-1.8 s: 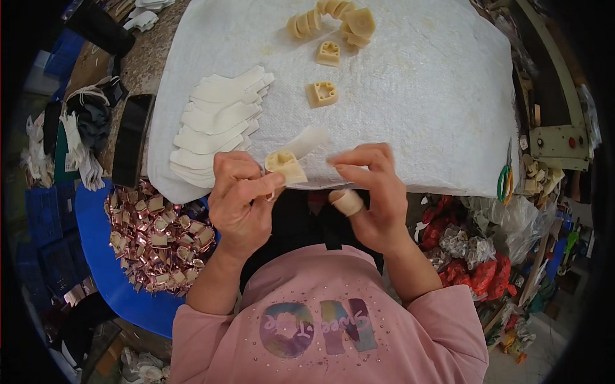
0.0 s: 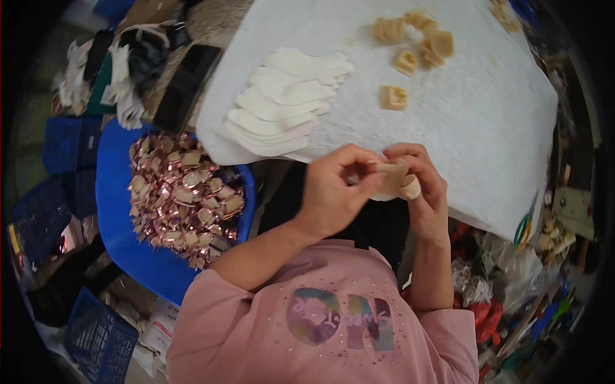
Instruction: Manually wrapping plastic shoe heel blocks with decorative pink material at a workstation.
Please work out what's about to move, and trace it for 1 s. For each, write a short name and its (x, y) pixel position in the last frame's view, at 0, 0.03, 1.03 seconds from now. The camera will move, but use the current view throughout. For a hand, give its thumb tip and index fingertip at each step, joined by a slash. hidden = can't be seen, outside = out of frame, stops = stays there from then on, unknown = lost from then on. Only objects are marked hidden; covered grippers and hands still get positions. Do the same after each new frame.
metallic pink wrapping strip with white backing: (382, 190) (382, 190) (367, 180)
left hand: (375, 174)/(372, 165) (377, 176)/(375, 167) (360, 190)/(369, 150)
right hand: (402, 174)/(395, 154) (400, 176)/(394, 160) (380, 191)/(395, 151)

